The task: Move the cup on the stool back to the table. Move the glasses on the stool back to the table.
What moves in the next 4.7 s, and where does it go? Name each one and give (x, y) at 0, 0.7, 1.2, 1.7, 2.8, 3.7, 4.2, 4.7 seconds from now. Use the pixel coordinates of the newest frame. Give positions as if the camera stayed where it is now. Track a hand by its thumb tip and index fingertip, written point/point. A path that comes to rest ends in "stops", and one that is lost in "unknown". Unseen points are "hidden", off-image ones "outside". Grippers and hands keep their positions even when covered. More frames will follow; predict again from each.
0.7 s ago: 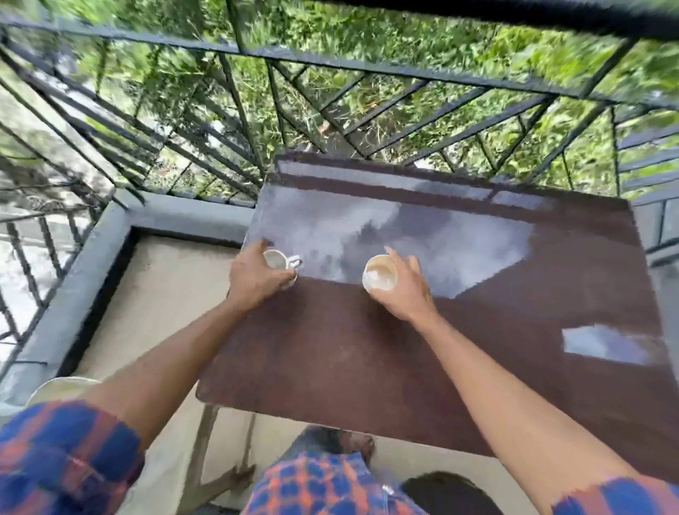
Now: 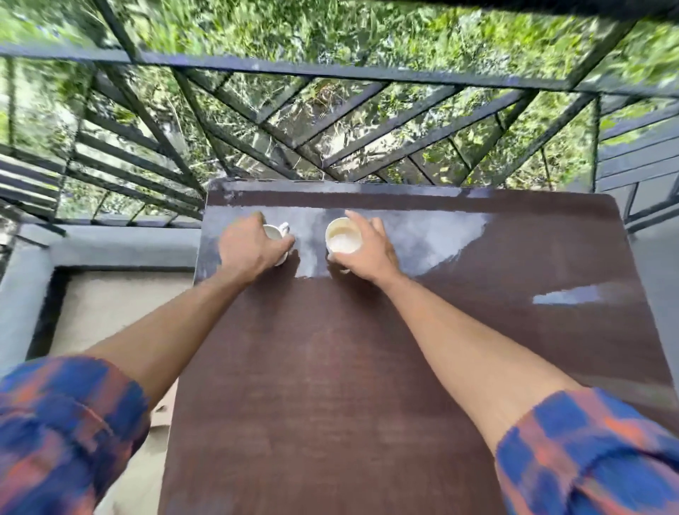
clear drinking glass: hidden hidden outside outside outside (340, 387) (416, 250) (420, 225)
clear textured drinking glass: hidden hidden hidden outside outside (470, 365) (506, 254) (494, 230)
left hand: (293, 234)/(264, 235) (246, 272)/(237, 284) outside outside outside (366, 402)/(321, 353) (436, 267)/(404, 224) (442, 241)/(408, 202)
right hand: (328, 255)/(347, 213) (361, 294)/(368, 283) (290, 480)/(292, 477) outside outside (447, 384)/(479, 334) (486, 266)/(514, 240) (471, 243)/(505, 218)

